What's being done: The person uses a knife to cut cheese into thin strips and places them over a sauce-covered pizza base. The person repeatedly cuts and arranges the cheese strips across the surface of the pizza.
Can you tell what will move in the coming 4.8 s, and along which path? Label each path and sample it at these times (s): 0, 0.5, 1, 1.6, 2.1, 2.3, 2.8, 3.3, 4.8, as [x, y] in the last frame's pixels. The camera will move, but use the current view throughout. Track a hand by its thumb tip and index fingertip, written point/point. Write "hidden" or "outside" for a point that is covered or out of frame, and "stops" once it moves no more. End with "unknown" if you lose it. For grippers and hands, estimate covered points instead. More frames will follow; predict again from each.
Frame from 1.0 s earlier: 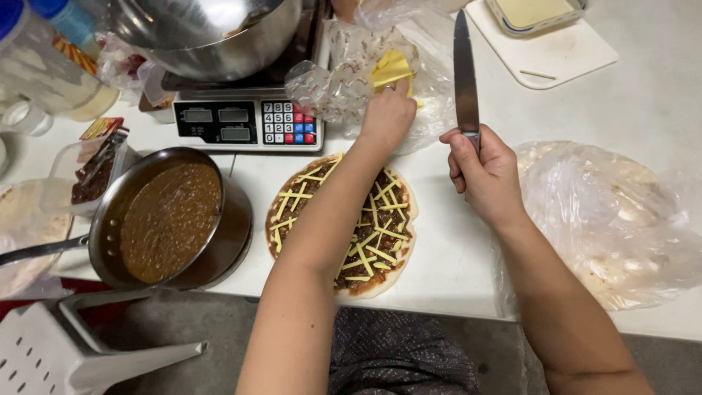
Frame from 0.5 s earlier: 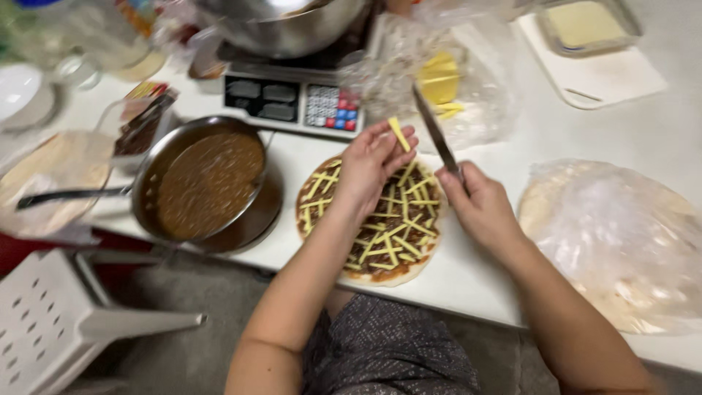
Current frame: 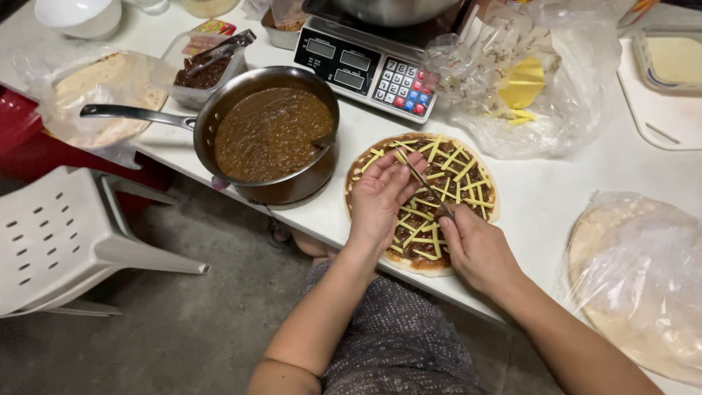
steel kitchen knife: [432, 192] [439, 193] [428, 211] [477, 182] [477, 183] [452, 186] [435, 190] [434, 196] [448, 193]
yellow cheese strip: [407, 163] [414, 169] [392, 178] [391, 155] [391, 146] [391, 158] [397, 156] [396, 159] [415, 150]
left hand: [404, 168]/[403, 153] [408, 170]/[411, 156] [396, 182]/[400, 163] [402, 163]/[395, 153] [402, 150]/[397, 145] [388, 152]/[397, 146] [403, 161]/[408, 141] stops
right hand: [444, 220]/[444, 209] [447, 218]/[453, 211] [441, 235]/[425, 241] [482, 196]/[461, 205] [478, 197]/[459, 205] [459, 211]/[443, 216] [443, 216]/[444, 210] [443, 221]/[444, 212] [452, 206]/[459, 203]

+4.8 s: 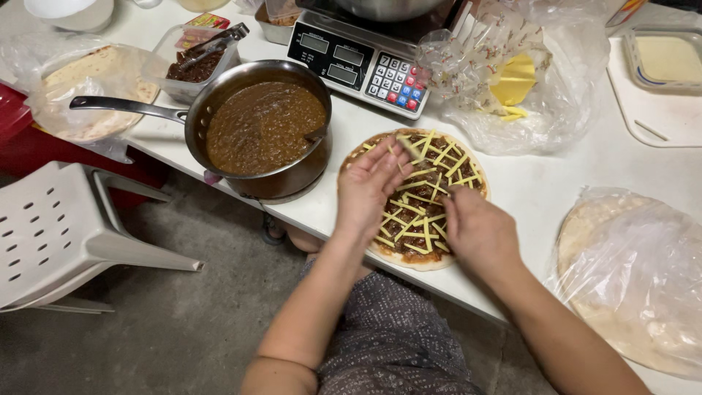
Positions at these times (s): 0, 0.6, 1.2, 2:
steel kitchen knife: [441, 190] [457, 171] [441, 202] [458, 184]
left hand: [392, 156]/[394, 141] [377, 166]/[396, 154] [398, 166]/[409, 149] [388, 191]/[392, 183]
right hand: [444, 203]/[452, 200] [462, 195]/[467, 193] [452, 222]/[432, 230] [464, 204]/[445, 211]

